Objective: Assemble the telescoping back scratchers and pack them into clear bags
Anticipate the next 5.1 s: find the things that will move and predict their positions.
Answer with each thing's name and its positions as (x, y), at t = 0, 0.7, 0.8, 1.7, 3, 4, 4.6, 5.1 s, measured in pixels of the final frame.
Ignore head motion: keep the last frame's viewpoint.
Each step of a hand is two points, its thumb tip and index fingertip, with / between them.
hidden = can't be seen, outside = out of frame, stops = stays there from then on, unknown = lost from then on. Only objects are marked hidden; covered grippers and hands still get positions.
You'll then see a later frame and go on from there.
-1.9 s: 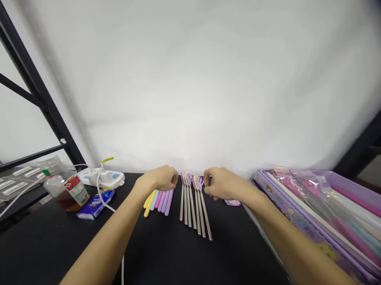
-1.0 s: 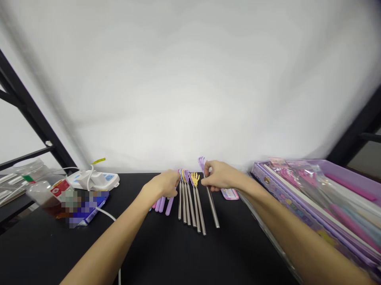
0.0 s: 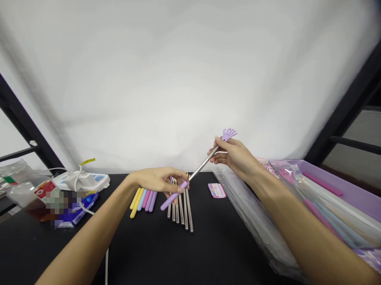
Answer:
telescoping metal rod with purple claw: (209, 158) (212, 152) (217, 149) (204, 168) (201, 176) (190, 171) (186, 165) (180, 163)
purple handle grip: (174, 196) (175, 186) (175, 178) (173, 173) (182, 176) (127, 167) (112, 166) (102, 155)
left hand: (188, 193)/(190, 191) (190, 180)/(189, 182) (191, 174)/(190, 178) (184, 179)/(182, 173) (199, 178)/(196, 189) (168, 172)/(165, 172) (183, 171)/(173, 172) (173, 155)/(161, 167)
right hand: (215, 139)/(215, 146) (214, 134)/(219, 143) (219, 133)/(224, 141) (209, 168)/(211, 172) (200, 178)/(204, 184) (208, 175)/(227, 176) (213, 168)/(232, 178) (208, 169)/(224, 180)

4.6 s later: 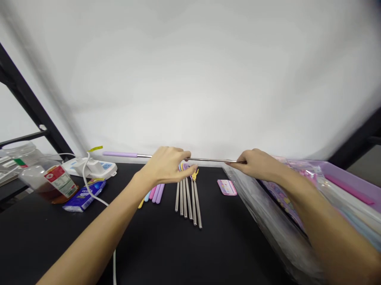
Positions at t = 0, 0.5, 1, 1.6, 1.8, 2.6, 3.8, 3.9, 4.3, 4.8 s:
telescoping metal rod with purple claw: (198, 159) (192, 156) (182, 154) (183, 155) (186, 157) (207, 163) (208, 162) (207, 159) (206, 166) (206, 165)
purple handle grip: (120, 154) (110, 143) (93, 143) (99, 149) (109, 148) (177, 160) (177, 157) (176, 156) (157, 164) (153, 164)
left hand: (194, 165)/(182, 165) (184, 147)/(170, 159) (179, 143)/(167, 154) (173, 143)/(161, 155) (175, 142)/(163, 158) (181, 150)/(168, 165) (189, 154)/(177, 166) (182, 150)/(171, 164) (200, 159)/(187, 172) (196, 159)/(182, 173)
right hand: (225, 163)/(247, 176) (220, 164)/(236, 177) (217, 161)/(230, 173) (223, 162)/(242, 166) (218, 166)/(233, 170) (217, 168)/(231, 172) (217, 165)/(223, 174) (222, 164)/(227, 171) (211, 167)/(219, 172) (209, 169)/(221, 175)

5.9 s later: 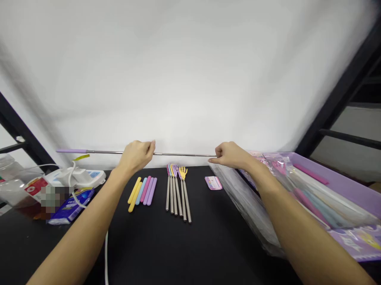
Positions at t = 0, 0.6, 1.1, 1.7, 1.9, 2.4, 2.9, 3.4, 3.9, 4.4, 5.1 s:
telescoping metal rod with purple claw: (165, 154) (178, 159) (190, 166) (193, 168) (194, 161) (182, 156) (164, 153) (161, 155) (170, 153) (188, 157) (197, 167)
purple handle grip: (71, 150) (106, 157) (146, 167) (133, 160) (127, 158) (116, 152) (70, 149) (55, 154) (83, 149) (129, 159) (178, 170)
left hand: (155, 143)/(148, 156) (163, 149)/(156, 160) (179, 157)/(172, 168) (187, 159)/(181, 172) (169, 154)/(164, 166) (152, 144)/(145, 156) (147, 141)/(141, 151) (158, 146)/(153, 157) (153, 140)/(148, 154) (163, 146)/(157, 157) (191, 168)/(181, 177)
right hand: (213, 161)/(225, 161) (205, 162)/(214, 164) (192, 169)/(199, 171) (194, 170)/(204, 172) (207, 164)/(215, 169) (206, 163)/(216, 169) (209, 160)/(221, 166) (209, 160)/(217, 165) (211, 158)/(220, 165) (206, 160)/(216, 165) (196, 173)/(210, 173)

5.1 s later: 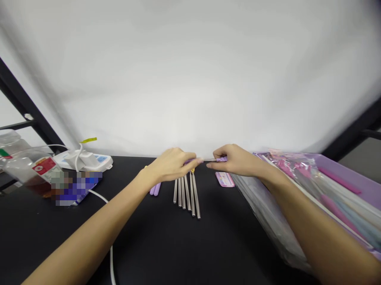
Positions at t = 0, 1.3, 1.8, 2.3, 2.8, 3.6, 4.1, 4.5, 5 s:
telescoping metal rod with purple claw: (210, 161) (206, 174) (211, 182) (212, 163) (215, 169) (208, 172) (194, 166) (198, 158) (198, 155)
purple handle grip: (188, 162) (180, 170) (185, 176) (185, 166) (187, 170) (183, 170) (174, 165) (176, 160) (178, 158)
clear plastic bag: hidden (239, 173) (227, 174) (209, 155) (198, 155) (207, 160) (215, 155) stops
left hand: (204, 160)/(191, 169) (189, 176)/(190, 173) (191, 184)/(195, 182) (196, 179)/(204, 170) (197, 179)/(205, 170) (193, 177)/(198, 175) (183, 169)/(184, 167) (182, 164)/(183, 161) (187, 162)/(184, 158)
right hand: (208, 166)/(224, 168) (224, 159)/(223, 149) (214, 149)/(215, 146) (217, 140)/(228, 136) (214, 142)/(201, 148) (208, 153)/(208, 158) (215, 145)/(214, 153) (213, 147)/(215, 154) (210, 149)/(206, 151)

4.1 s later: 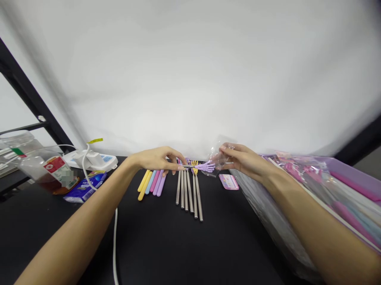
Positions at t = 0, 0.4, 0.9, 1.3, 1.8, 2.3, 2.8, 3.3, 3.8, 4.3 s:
telescoping metal rod with purple claw: (198, 167) (202, 159) (202, 156) (202, 157) (207, 148) (211, 150) (222, 143) (238, 131) (231, 135) (218, 141)
purple handle grip: (177, 165) (179, 161) (181, 159) (180, 158) (186, 155) (179, 163) (198, 156) (210, 150) (212, 153) (205, 169)
clear plastic bag: (219, 157) (218, 157) (217, 158) (217, 158) (220, 151) (227, 149) (237, 138) (230, 139) (223, 146) (213, 155)
left hand: (186, 170)/(187, 168) (185, 165)/(186, 162) (190, 163)/(188, 159) (185, 162)/(184, 157) (193, 159)/(190, 151) (195, 160)/(197, 154) (195, 166)/(198, 158) (202, 165)/(192, 165) (200, 173)/(202, 165) (202, 174)/(196, 160)
right hand: (219, 146)/(218, 155) (216, 148)/(219, 155) (214, 150)/(210, 153) (217, 151)/(213, 155) (209, 149)/(206, 153) (204, 158)/(199, 161) (215, 143)/(211, 147) (209, 147)/(205, 152) (210, 149)/(206, 154) (210, 145)/(206, 149)

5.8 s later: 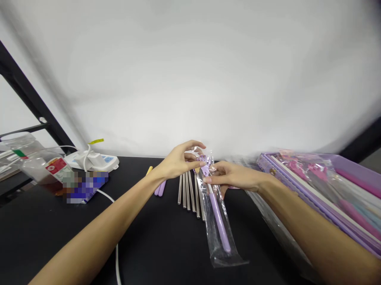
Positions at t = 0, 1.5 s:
telescoping metal rod with purple claw: (208, 180) (207, 199)
purple handle grip: (221, 228) (218, 250)
clear plastic bag: (215, 209) (213, 224)
left hand: (207, 165)/(207, 150) (208, 186)/(212, 148)
right hand: (205, 182)/(204, 187) (223, 176)/(222, 176)

